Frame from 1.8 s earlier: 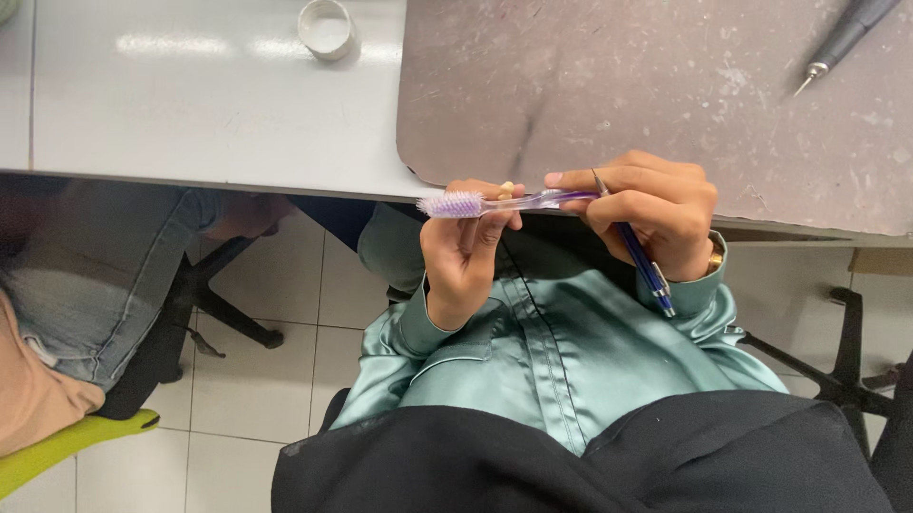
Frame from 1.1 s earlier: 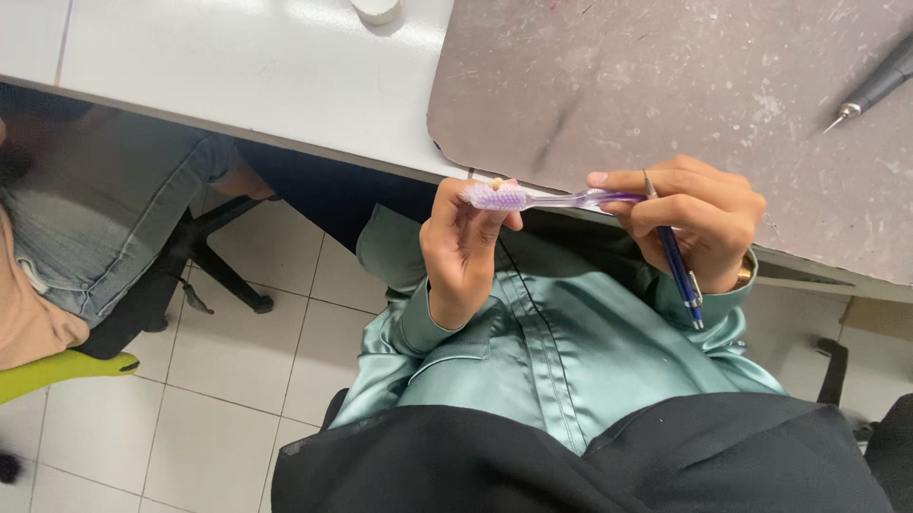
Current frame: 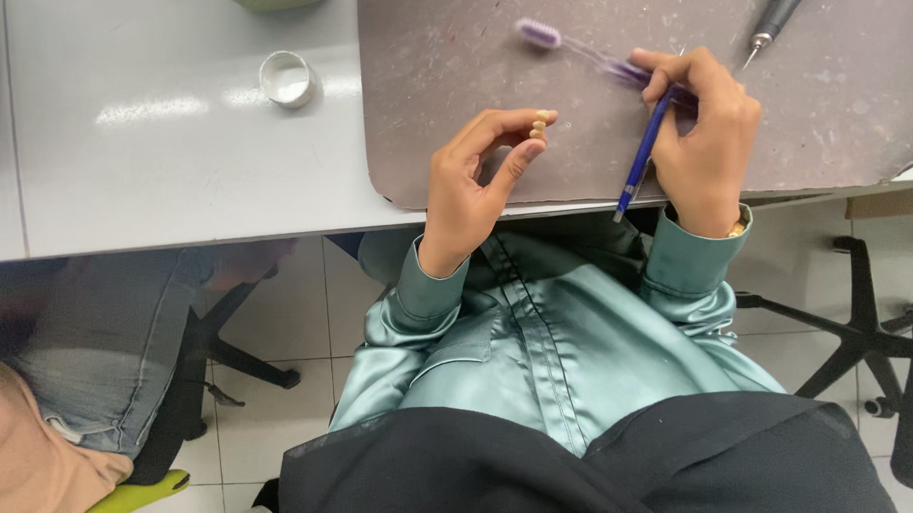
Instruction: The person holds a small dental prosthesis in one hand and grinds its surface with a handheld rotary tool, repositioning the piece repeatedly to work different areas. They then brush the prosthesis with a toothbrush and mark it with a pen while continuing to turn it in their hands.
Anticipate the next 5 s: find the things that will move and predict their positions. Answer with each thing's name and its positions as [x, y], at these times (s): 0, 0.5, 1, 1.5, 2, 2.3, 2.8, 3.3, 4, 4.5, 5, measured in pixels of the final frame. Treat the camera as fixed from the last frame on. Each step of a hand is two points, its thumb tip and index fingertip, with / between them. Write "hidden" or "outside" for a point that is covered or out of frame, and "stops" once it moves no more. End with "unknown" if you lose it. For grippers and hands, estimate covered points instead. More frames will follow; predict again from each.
purple toothbrush: [611, 63] [621, 57] [648, 36] stops
small dental prosthesis: [539, 127] [538, 128] [541, 139] [551, 159] [547, 161] [550, 159] [553, 161] [553, 155] [546, 143] [544, 156] [553, 167]
blue mechanical pen: [645, 147] [655, 136] [647, 199] [611, 209] [612, 212] [605, 210] [596, 211] [605, 204] [721, 244] [873, 375] [752, 370]
left hand: [536, 143]/[542, 114] [543, 143]/[543, 104] [524, 144]/[519, 131] [530, 157]/[532, 147] [529, 155]/[529, 151] [540, 169]/[538, 149] [544, 168]/[544, 150] [543, 167]/[538, 150] [538, 161]/[526, 147] [542, 175]/[528, 163] [549, 188]/[536, 173]
right hand: [656, 97]/[660, 92] [660, 86]/[679, 86] [608, 145]/[657, 134] [563, 164]/[607, 160] [563, 162]/[607, 160] [563, 156]/[596, 158] [567, 154]/[591, 165] [562, 147]/[592, 157] [731, 191]/[726, 171] outside [835, 346]/[769, 280]

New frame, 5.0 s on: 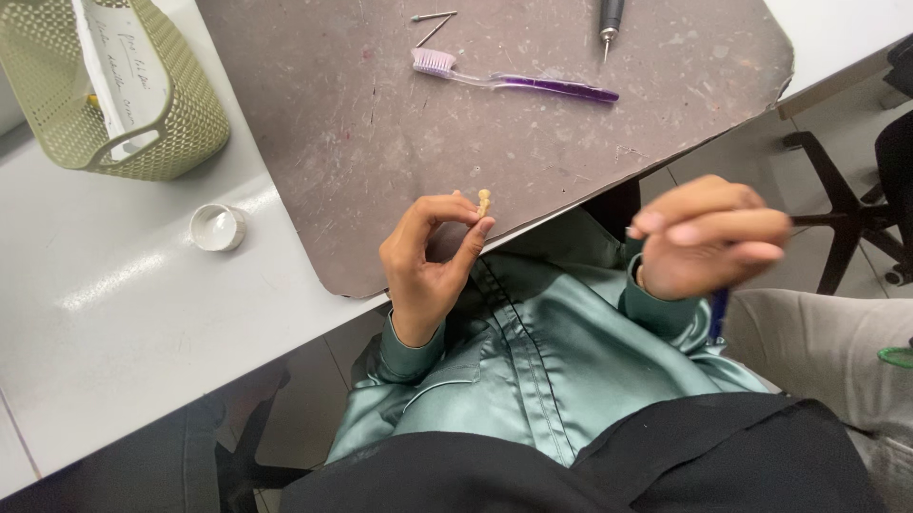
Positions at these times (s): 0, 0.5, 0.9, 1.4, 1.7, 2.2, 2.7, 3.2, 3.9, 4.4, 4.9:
small dental prosthesis: [482, 202] [493, 188] [494, 190] [491, 184] [480, 184] [475, 171] [477, 166] [478, 171] [470, 165] [471, 170] [479, 175]
blue mechanical pen: [719, 308] [585, 220] [586, 214] [587, 198] [569, 200] [568, 187] [567, 185] [570, 189] [578, 185] [561, 202] [574, 208]
left hand: [487, 220]/[469, 213] [474, 205]/[472, 196] [467, 197]/[474, 182] [468, 194]/[463, 178] [463, 188]/[460, 183] [449, 173]/[450, 165] [462, 179]/[459, 170] [464, 174]/[456, 170] [468, 173]/[453, 166] [474, 181]/[455, 176] [481, 190]/[463, 180]
right hand: [772, 262]/[699, 225] [510, 190]/[557, 183] [505, 187]/[552, 181] [506, 179]/[555, 169] [493, 178]/[539, 174] [491, 163]/[534, 163] [492, 158]/[535, 161] [493, 164]/[534, 164] [543, 154]/[544, 135] [508, 185]/[522, 165] [518, 208]/[525, 180]

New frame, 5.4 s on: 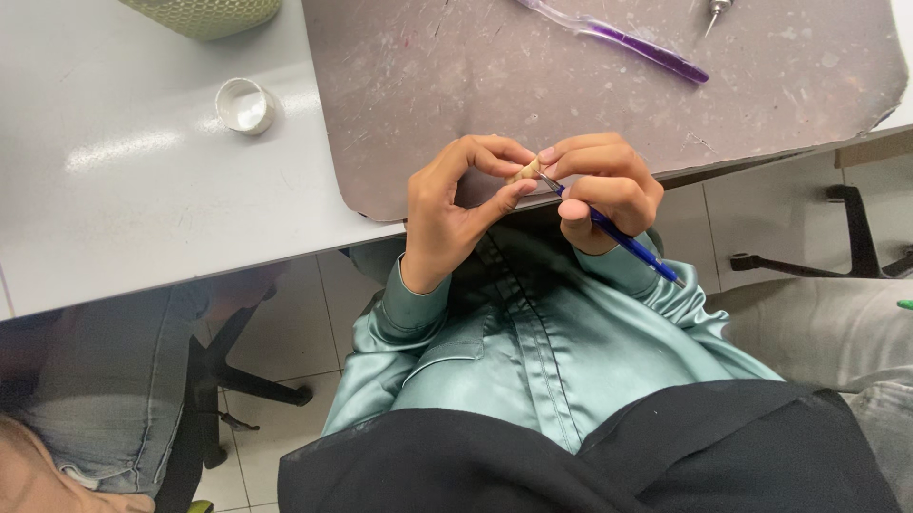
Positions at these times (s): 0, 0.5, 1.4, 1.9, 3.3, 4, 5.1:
small dental prosthesis: [528, 170] [527, 166] [513, 151] [520, 150] [510, 174] [524, 154] [526, 162]
blue mechanical pen: [613, 231] [611, 227] [646, 200] [618, 185] [816, 327] [623, 205] [629, 200]
left hand: [530, 183]/[508, 171] [531, 181]/[507, 167] [505, 163]/[492, 144] [507, 163]/[499, 149] [500, 179]/[512, 159] [518, 166]/[511, 138] [526, 174]/[521, 147]
right hand: [561, 217]/[573, 186] [554, 211]/[567, 182] [661, 184]/[579, 160] [525, 149]/[559, 150] [864, 306]/outside [572, 156]/[580, 145] [553, 164]/[586, 161]

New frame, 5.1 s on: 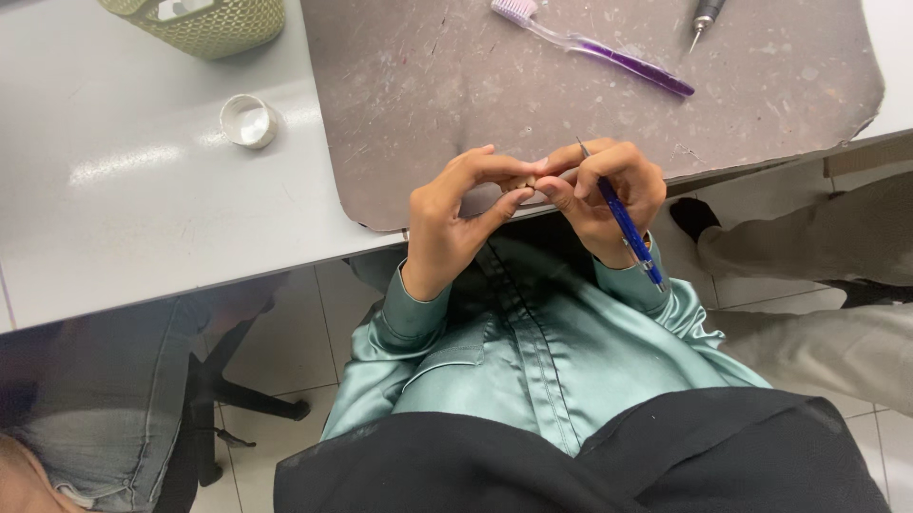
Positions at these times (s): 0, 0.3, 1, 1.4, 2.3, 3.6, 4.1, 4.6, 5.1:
blue mechanical pen: [622, 217] [637, 234] [632, 212] [631, 208] [631, 207] [629, 208] stops
left hand: [523, 193]/[518, 168] [523, 189]/[504, 166] [520, 187]/[509, 164] [518, 186]/[499, 173] [513, 184]/[490, 185] [514, 184]/[489, 187] [511, 187]/[490, 188] [512, 189]/[498, 180] [515, 193]/[500, 181]
right hand: [548, 183]/[580, 179] [644, 220]/[608, 172] [568, 184]/[584, 178] [563, 177]/[580, 177] [562, 178]/[579, 178] [561, 178]/[577, 179] [560, 180]/[576, 181] [566, 180]/[580, 178] [570, 191]/[578, 182]

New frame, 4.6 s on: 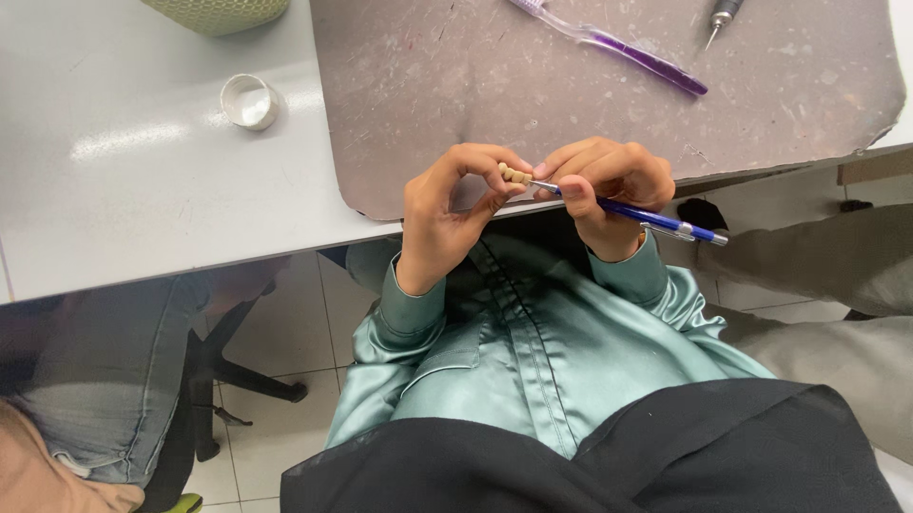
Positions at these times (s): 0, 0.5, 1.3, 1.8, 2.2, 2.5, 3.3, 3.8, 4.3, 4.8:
blue mechanical pen: [632, 212] [629, 217] [624, 222] [623, 221] [620, 220] [622, 219] [623, 222] [619, 234] stops
right hand: [569, 179]/[584, 177] [572, 191]/[581, 181] [558, 196]/[572, 188] [558, 195]/[571, 187] [554, 192]/[571, 186] [556, 190]/[573, 185] [556, 191]/[572, 188] [561, 208]/[572, 197] [555, 200]/[569, 197] [550, 205]/[567, 202]

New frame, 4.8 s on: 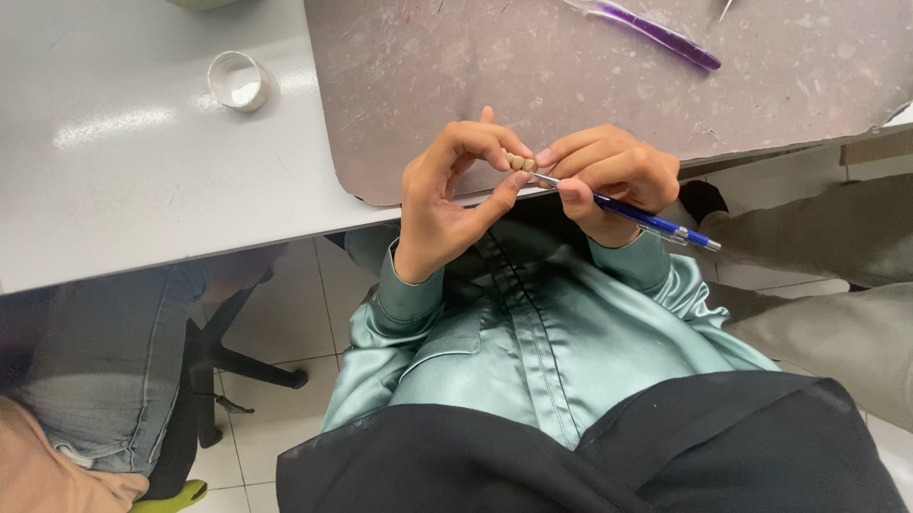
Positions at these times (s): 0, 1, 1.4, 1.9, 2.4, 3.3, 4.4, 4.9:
purple toothbrush: [621, 13] [621, 13] [621, 13] [621, 13] [621, 13] [621, 13] [621, 13] [618, 40]
blue mechanical pen: [629, 211] [629, 215] [629, 215] [630, 213] [630, 213] [639, 186] [706, 175] [709, 122]
left hand: [516, 177]/[499, 161] [517, 180]/[500, 164] [517, 180]/[500, 164] [517, 182]/[501, 166] [518, 183]/[501, 171] [519, 181]/[497, 164] [530, 177]/[514, 150] [517, 165]/[511, 147]
right hand: [563, 180]/[579, 178] [568, 176]/[581, 177] [566, 175]/[581, 175] [570, 174]/[583, 171] [572, 178]/[588, 170] [541, 167]/[581, 157] [616, 129]/[657, 113] [673, 62]/[684, 73]

